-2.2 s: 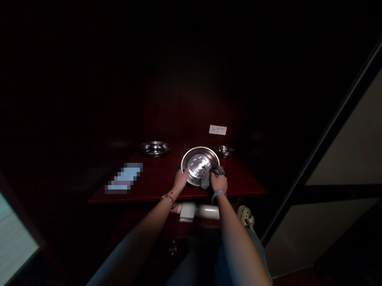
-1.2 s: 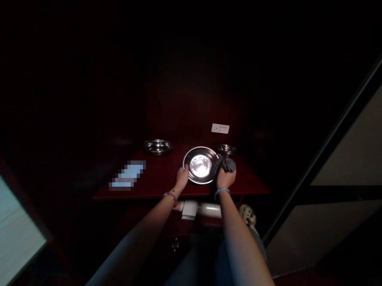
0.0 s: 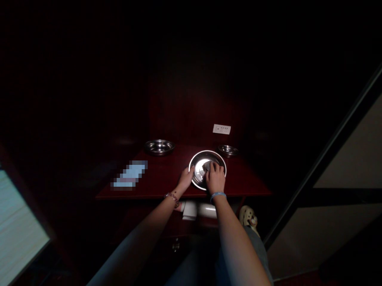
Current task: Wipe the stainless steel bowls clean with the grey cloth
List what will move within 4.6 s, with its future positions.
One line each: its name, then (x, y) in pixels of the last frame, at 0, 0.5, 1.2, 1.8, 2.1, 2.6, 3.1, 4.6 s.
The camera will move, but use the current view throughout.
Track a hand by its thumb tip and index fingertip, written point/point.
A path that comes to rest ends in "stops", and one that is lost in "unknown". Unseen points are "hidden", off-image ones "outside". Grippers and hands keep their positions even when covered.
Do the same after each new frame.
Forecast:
grey cloth: (209, 169) (209, 170) (203, 172) (205, 177) (209, 179) (214, 173) (211, 173) (203, 176)
right hand: (209, 172)/(211, 163) (208, 173)/(209, 164) (202, 176)/(202, 167) (204, 177)/(201, 176) (209, 176)/(209, 176) (213, 172)/(215, 166) (216, 173)/(213, 169) (202, 177)/(201, 173)

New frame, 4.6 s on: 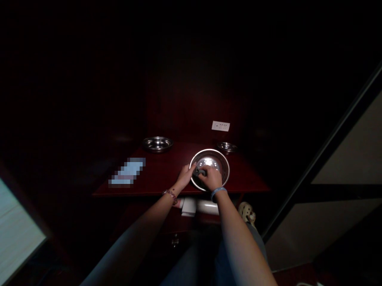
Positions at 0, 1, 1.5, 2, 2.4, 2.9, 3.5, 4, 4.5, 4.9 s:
grey cloth: (201, 173) (199, 185) (218, 162) (213, 167) (211, 172) (206, 173) (198, 175) (197, 176) (198, 176) (218, 158)
right hand: (200, 174)/(199, 170) (196, 178)/(196, 182) (218, 161)/(217, 159) (215, 167)/(210, 162) (213, 174)/(210, 169) (208, 177)/(204, 171) (200, 177)/(196, 173) (198, 176)/(194, 174) (197, 173)/(195, 172) (218, 163)/(216, 153)

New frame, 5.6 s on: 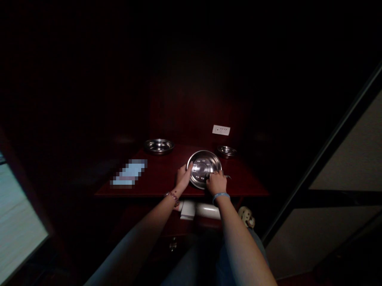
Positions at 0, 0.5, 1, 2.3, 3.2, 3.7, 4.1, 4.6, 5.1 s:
grey cloth: (213, 179) (197, 182) (203, 181) (200, 178) (206, 178) stops
left hand: (192, 164)/(193, 170) (188, 162)/(191, 168) (189, 162)/(192, 169) (196, 170)/(197, 168) (193, 171)/(195, 167) (195, 170)/(195, 164) (199, 170)/(198, 165) (200, 172)/(200, 167) (203, 174)/(203, 172)
right hand: (209, 180)/(209, 178) (195, 187)/(193, 176) (202, 190)/(199, 177) (194, 187)/(198, 174) (200, 185)/(202, 176) (203, 182)/(207, 175) (201, 181)/(205, 175) stops

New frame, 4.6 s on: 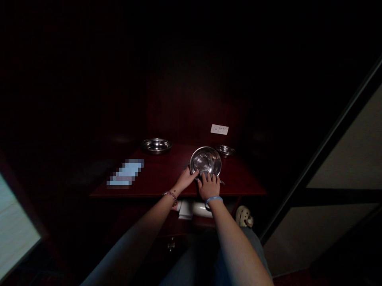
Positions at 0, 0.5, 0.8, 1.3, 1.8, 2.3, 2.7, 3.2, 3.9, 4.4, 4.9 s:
grey cloth: (206, 176) (206, 177) (204, 177) (198, 177) (206, 177) (210, 176) (207, 176) (200, 177) (202, 179) (211, 174) (208, 177)
left hand: (198, 171)/(198, 167) (201, 174)/(201, 172) (202, 175)/(201, 173) (194, 171)/(196, 168) (189, 167)/(192, 168) (192, 167)/(192, 165) (199, 172)/(197, 165) (198, 171)/(198, 167) (192, 169)/(193, 166) stops
right hand: (199, 180)/(203, 173) (197, 181)/(204, 173) (196, 181)/(202, 173) (192, 183)/(197, 173) (200, 180)/(201, 174) (204, 181)/(204, 174) (202, 180)/(205, 173) (193, 182)/(199, 172) (198, 183)/(197, 175) (207, 180)/(208, 171) (202, 183)/(204, 174)

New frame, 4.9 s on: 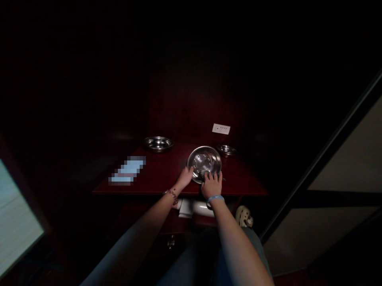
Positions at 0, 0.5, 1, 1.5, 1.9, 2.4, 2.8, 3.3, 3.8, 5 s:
grey cloth: (209, 176) (198, 176) (205, 178) (209, 177) (204, 177) (204, 177) (200, 176) (200, 176) (207, 178) (212, 174)
left hand: (193, 167)/(195, 166) (192, 167)/(194, 167) (191, 167)/(194, 166) (194, 166)/(194, 163) (199, 169)/(200, 166) (200, 171)/(198, 162) (198, 168)/(198, 163) (194, 167)/(194, 159) stops
right hand: (203, 182)/(205, 173) (195, 183)/(194, 173) (201, 182)/(200, 175) (203, 182)/(204, 175) (198, 180)/(201, 174) (198, 178)/(203, 172) (193, 181)/(199, 170) (196, 182)/(196, 172) (202, 185)/(201, 176) (206, 181)/(210, 172)

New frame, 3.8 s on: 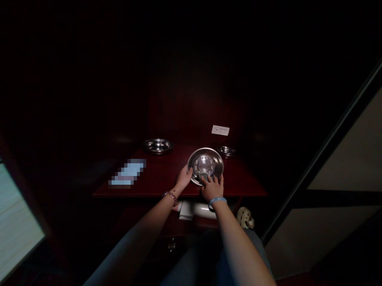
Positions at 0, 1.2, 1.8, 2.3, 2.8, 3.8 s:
grey cloth: (207, 180) (212, 176) (202, 181) (198, 178) stops
right hand: (202, 186)/(201, 178) (206, 182)/(210, 174) (194, 190)/(198, 176) (194, 188)/(195, 175) stops

